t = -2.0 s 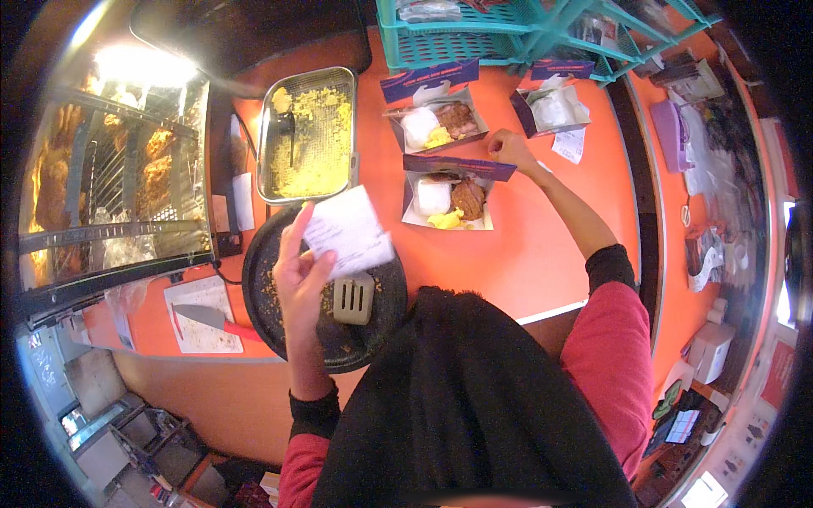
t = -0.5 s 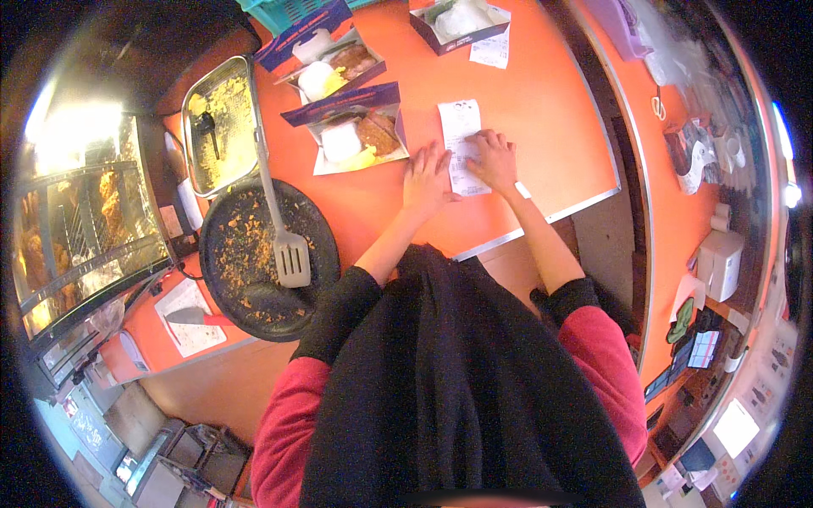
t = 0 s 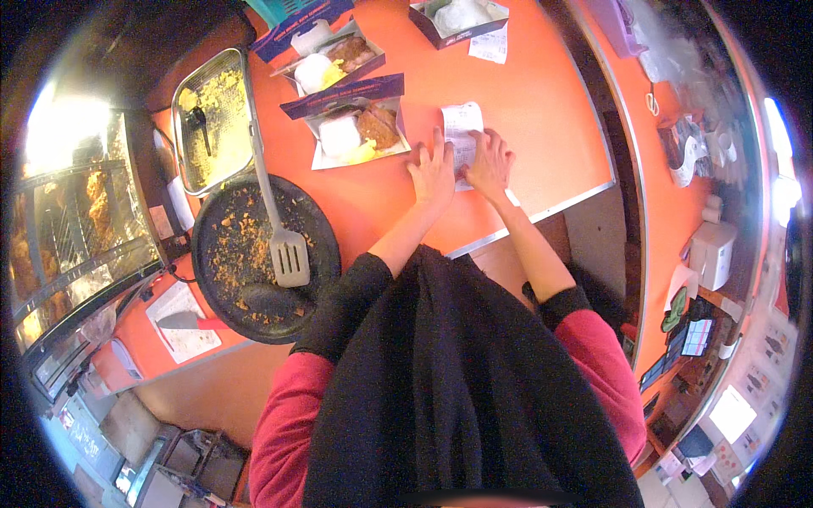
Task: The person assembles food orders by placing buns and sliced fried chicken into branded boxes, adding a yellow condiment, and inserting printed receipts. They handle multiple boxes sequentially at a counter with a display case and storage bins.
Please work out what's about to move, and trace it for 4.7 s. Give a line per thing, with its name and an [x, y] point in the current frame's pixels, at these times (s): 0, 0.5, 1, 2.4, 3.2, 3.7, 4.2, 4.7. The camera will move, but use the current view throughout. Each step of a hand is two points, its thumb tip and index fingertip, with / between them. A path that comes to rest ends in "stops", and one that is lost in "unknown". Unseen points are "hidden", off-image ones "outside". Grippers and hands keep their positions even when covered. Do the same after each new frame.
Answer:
white printed receipt: [465, 142] [468, 134] [485, 148] stops
purple branded food box: [356, 126] [356, 126] [358, 113] [391, 136] [407, 128] [367, 108] [453, 107] [453, 107]
left hand: [455, 175]/[446, 145] [441, 178]/[434, 148] [333, 105]/[299, 99] [350, 176]/[349, 138] [347, 146]/[333, 127] [349, 119]/[329, 109] [620, 201]/[620, 192] [665, 259]/[677, 247]
right hand: [468, 163]/[477, 127] [473, 150]/[479, 133] [374, 94]/[402, 77] [438, 121]/[436, 103] [447, 108]/[443, 95] [677, 206]/[684, 206] [656, 295]/[658, 290] [677, 284]/[675, 285]

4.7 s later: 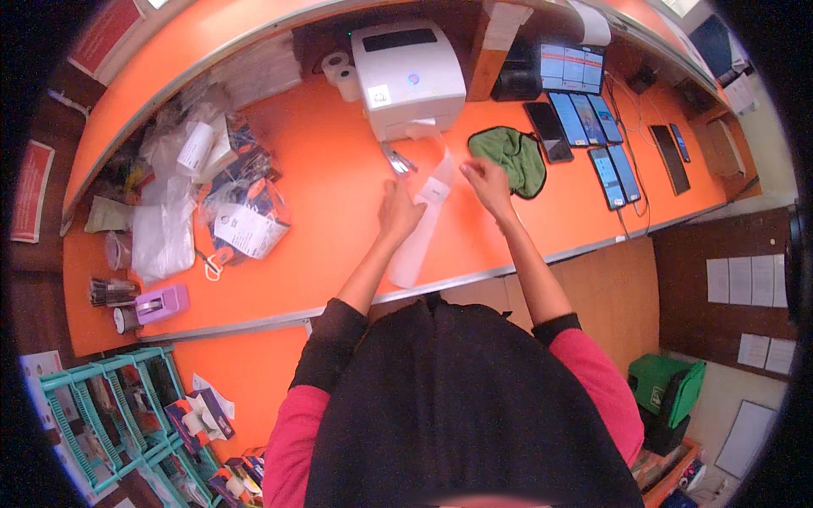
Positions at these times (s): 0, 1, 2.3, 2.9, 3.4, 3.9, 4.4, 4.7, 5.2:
long white label strip with bare backing: [426, 213] [421, 156] stops
white label printer with hinged lid: [408, 76] [403, 54] [405, 50] [404, 57] [404, 57] [404, 57] [404, 57] [404, 57] [396, 64]
short white printed label strip: hidden [409, 96] [413, 102] [412, 114] [419, 102] [421, 129] [419, 136] [417, 138] [409, 145]
left hand: [416, 198]/[399, 170] [333, 74]/[345, 74] [365, 82]/[348, 77] [387, 99]/[376, 104] [384, 104]/[376, 107] [386, 106]/[382, 106] [390, 105]/[365, 96] [367, 117]/[338, 101] [385, 84]/[363, 60]
right hand: [458, 170]/[466, 163] [460, 86]/[460, 93] [413, 108]/[412, 111] [422, 124]/[423, 116] [417, 113]/[427, 115] [436, 165]/[431, 155] [435, 178]/[428, 169] [426, 186]/[424, 174] [429, 80]/[433, 68]

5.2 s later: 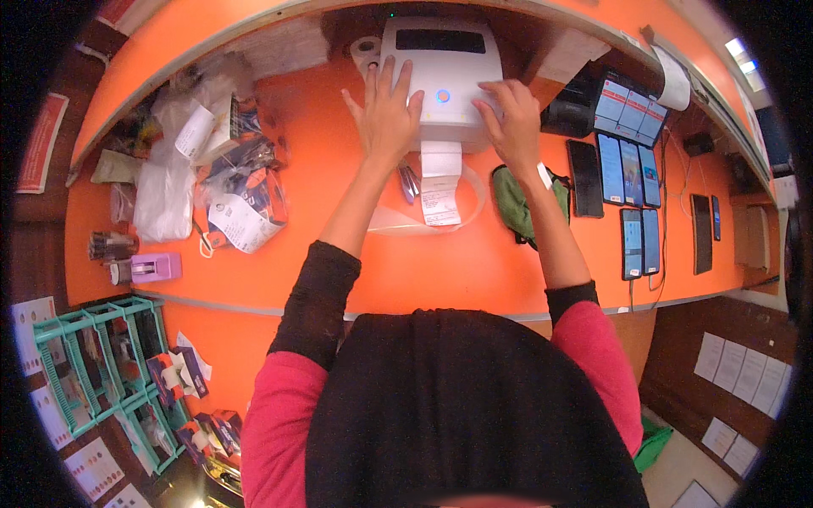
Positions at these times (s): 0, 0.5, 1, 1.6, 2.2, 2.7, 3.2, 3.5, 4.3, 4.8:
long white label strip with bare backing: [404, 221] [462, 219] [428, 258] [415, 264] [343, 271] [300, 297] [556, 372] [613, 444] [617, 487] [634, 452]
white label printer with hinged lid: [441, 76] [429, 88] [429, 88] [429, 88] [429, 88] [429, 88] [429, 88] [429, 88] hidden hidden
short white printed label strip: [441, 183] [441, 183] [441, 183] [441, 183] [431, 176] [457, 214] [552, 371] [599, 454] [613, 493] outside
left hand: [424, 96]/[404, 61] [423, 266]/[415, 244] [416, 264]/[416, 263] [422, 244]/[421, 208] [372, 256]/[368, 195] [350, 268]/[341, 195] [544, 334]/[553, 305] [587, 437]/[601, 427] [610, 479]/[608, 481] [628, 434]/[626, 435]
right hand: [477, 105]/[484, 92] [470, 192]/[482, 175] [471, 202]/[489, 178] [428, 236]/[433, 222] [434, 163]/[437, 158] [458, 191]/[463, 184] [564, 353]/[599, 348] [600, 443]/[614, 444] [609, 494]/[609, 494] outside

